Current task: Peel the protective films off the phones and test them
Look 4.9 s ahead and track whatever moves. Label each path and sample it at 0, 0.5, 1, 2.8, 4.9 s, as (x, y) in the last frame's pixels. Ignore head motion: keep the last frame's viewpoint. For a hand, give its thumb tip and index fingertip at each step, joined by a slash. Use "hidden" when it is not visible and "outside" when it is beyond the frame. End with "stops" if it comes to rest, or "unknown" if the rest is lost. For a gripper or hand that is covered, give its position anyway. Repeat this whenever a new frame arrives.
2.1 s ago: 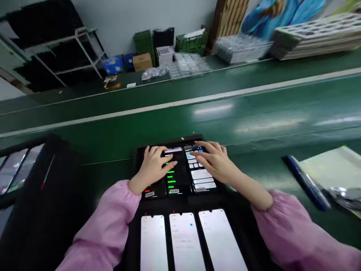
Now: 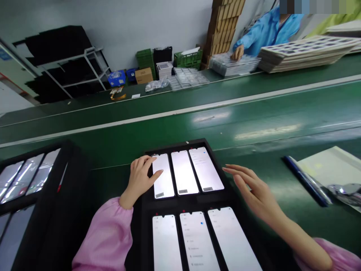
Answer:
black tray of six phones: (189, 203) (189, 203) (205, 177) hidden (292, 118)
black tray of six phones: hidden hidden hidden (31, 228) (179, 168)
right hand: (234, 175)/(222, 169) (237, 185)/(227, 176) (254, 222)/(240, 199) unknown

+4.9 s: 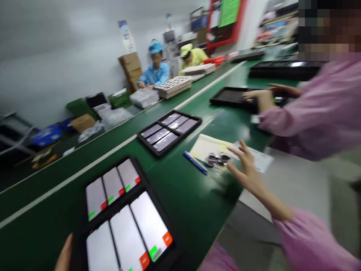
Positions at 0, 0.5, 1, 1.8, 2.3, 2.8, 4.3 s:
black tray of six phones: (120, 207) (121, 212) (126, 214) (131, 211) stops
clear protective film: hidden (137, 231) (137, 231) (137, 231) (143, 228) (149, 225) (168, 225)
clear protective film: hidden (137, 242) (137, 242) (137, 242) (137, 242) (137, 242) outside
left hand: (92, 218)/(95, 215) outside/(76, 234) (74, 270)/(81, 241) (138, 236)/(128, 219) unknown
right hand: (219, 161)/(217, 149) (150, 190)/(146, 183) (167, 199)/(157, 190) (145, 203)/(147, 204) unknown

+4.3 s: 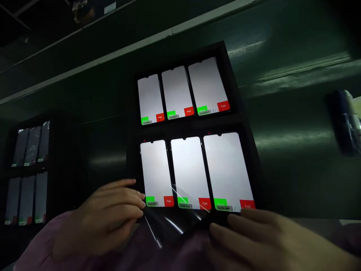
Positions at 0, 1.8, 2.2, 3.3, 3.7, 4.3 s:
clear protective film: (172, 215) (190, 175) stops
clear protective film: (156, 172) (156, 172) (129, 195) (155, 143) (154, 157) (155, 173)
left hand: (131, 212)/(144, 219) (125, 257)/(136, 263) (103, 183)/(109, 186) (134, 185)/(146, 173) (123, 204)/(135, 192) (130, 213)/(128, 194)

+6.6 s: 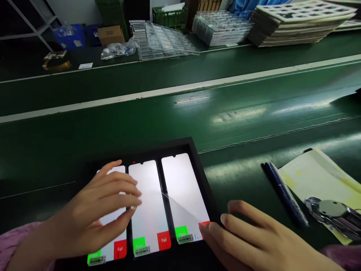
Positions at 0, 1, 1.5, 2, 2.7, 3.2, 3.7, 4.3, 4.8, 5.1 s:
clear protective film: (169, 211) (177, 164) (183, 200) stops
clear protective film: (149, 207) (149, 207) (145, 266) (125, 212) (130, 181) (138, 190) (131, 214) stops
clear protective film: (110, 218) (110, 218) (110, 218) (110, 218) (110, 218) (110, 218) (63, 249) (108, 186) (111, 158) (115, 179)
left hand: (127, 201)/(139, 204) (135, 167)/(133, 167) outside (81, 199)/(96, 193) (98, 177)/(99, 177) unknown
right hand: (219, 236)/(201, 239) (191, 151)/(187, 149) unknown

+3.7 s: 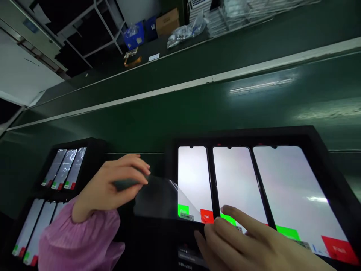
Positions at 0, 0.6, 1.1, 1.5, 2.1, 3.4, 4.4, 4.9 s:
clear protective film: (166, 199) (191, 163) (197, 138) (195, 158) (195, 165) hidden hidden hidden
left hand: (140, 180)/(146, 185) (170, 137)/(179, 143) (162, 136)/(176, 142) (171, 136)/(180, 142) (166, 191)/(177, 188) (176, 190)/(178, 170) outside/(179, 270) outside/(169, 265)
right hand: (215, 242)/(203, 245) (202, 147)/(203, 147) (215, 126)/(218, 126) (207, 148)/(209, 147) (206, 156)/(209, 159) (260, 265)/(246, 232) unknown

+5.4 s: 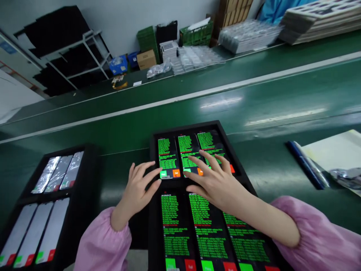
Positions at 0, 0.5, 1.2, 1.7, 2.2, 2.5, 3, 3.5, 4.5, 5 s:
black tray of six phones: (196, 184) (196, 184) (196, 184) (197, 180) (195, 166) stops
left hand: (157, 177)/(162, 168) (160, 247)/(169, 229) unknown
right hand: (188, 181)/(187, 171) (231, 242)/(222, 211) outside (290, 244)/(273, 212) (203, 228)/(205, 201) (212, 203)/(210, 183) (255, 228)/(244, 206) (262, 239)/(247, 217) (258, 233)/(244, 216) (255, 228)/(249, 219)

